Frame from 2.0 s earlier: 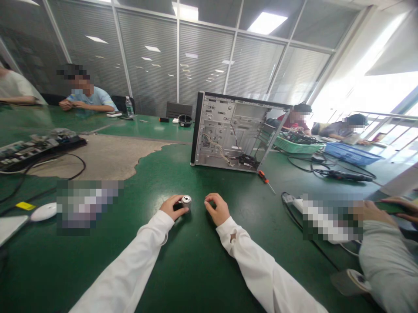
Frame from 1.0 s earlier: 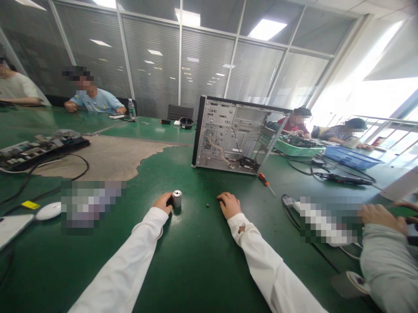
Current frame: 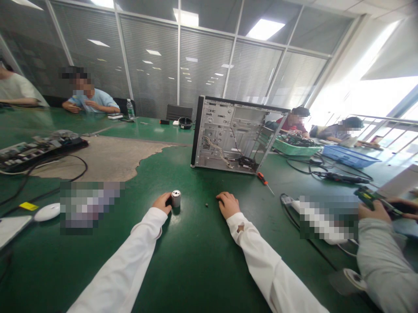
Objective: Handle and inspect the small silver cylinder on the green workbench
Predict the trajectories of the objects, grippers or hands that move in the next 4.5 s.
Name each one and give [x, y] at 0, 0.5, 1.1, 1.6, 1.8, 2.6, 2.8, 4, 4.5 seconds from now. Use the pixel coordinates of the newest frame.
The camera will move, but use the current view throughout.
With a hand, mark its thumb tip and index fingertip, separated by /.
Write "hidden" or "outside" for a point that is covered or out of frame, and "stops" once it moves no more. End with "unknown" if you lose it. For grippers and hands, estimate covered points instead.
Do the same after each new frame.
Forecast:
small silver cylinder: [176, 199] [193, 211] [277, 270] [370, 307] [354, 288] [341, 278] stops
tiny dark metal insert: [206, 205] [206, 205] [206, 205] [206, 205] [206, 205] hidden hidden [350, 268] hidden
left hand: [169, 205]/[175, 195] [185, 214]/[188, 211] [193, 218]/[194, 218] [192, 217]/[194, 217] [192, 218]/[194, 217] [190, 215]/[193, 215] stops
right hand: [221, 202]/[216, 199] [205, 216]/[202, 200] [269, 271]/[270, 250] [354, 300]/[372, 290] [340, 281]/[353, 270] [209, 211]/[202, 206] [219, 223]/[212, 223] [358, 274]/[358, 271] [350, 272]/[349, 264]

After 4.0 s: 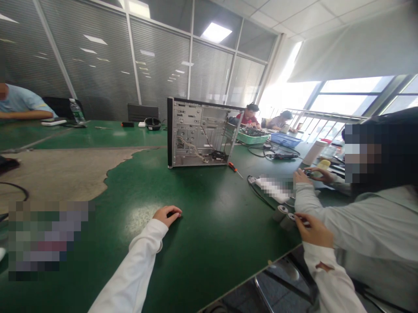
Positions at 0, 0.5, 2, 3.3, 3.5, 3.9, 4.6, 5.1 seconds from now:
small silver cylinder: [288, 222] [288, 220] [174, 205] [177, 206] [178, 207] [178, 210] [180, 208] [181, 209]
left hand: [178, 214]/[181, 213] [178, 213]/[181, 212] [176, 211]/[172, 194] [177, 205]/[172, 198] [176, 205]/[174, 199] [175, 205]/[175, 203] [176, 202]/[177, 209] [177, 206]/[176, 211]
right hand: [296, 217]/[297, 215] [293, 218]/[292, 213] [187, 214]/[183, 194] [186, 219]/[181, 196] [185, 219]/[181, 196] [182, 221]/[181, 198] [183, 215]/[180, 204] [186, 206]/[184, 200]

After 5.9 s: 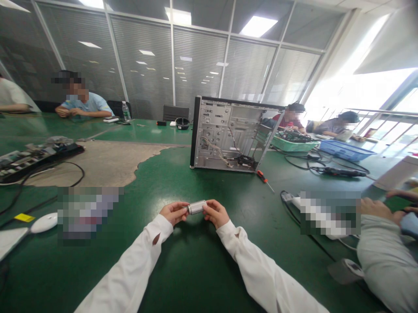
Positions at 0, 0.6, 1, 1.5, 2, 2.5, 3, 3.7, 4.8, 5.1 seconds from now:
small silver cylinder: [197, 208] [192, 211] [191, 214] [193, 214] [194, 215] [190, 206] [188, 203] [181, 202] [190, 212] [188, 211]
left hand: [188, 210]/[188, 206] [183, 205]/[183, 203] [185, 205]/[186, 205] [187, 206]/[190, 204] [191, 214]/[194, 206] [183, 200]/[191, 205] [184, 201]/[187, 203] [184, 209]/[181, 195] [191, 217]/[194, 210] [189, 217]/[190, 201]
right hand: [204, 207]/[204, 205] [200, 210]/[199, 218] [198, 212]/[193, 226] [198, 214]/[192, 224] [199, 210]/[193, 226] [202, 208]/[194, 221] [199, 212]/[193, 220] [199, 214]/[193, 219] stops

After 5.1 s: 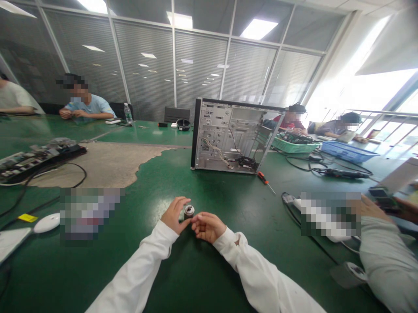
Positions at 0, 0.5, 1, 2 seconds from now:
left hand: [190, 218]/[190, 202] [194, 222]/[194, 210] [197, 223]/[198, 213] [178, 215]/[182, 200]
right hand: [198, 217]/[194, 221] [199, 219]/[198, 213] [199, 221]/[195, 218] [214, 211]/[211, 207]

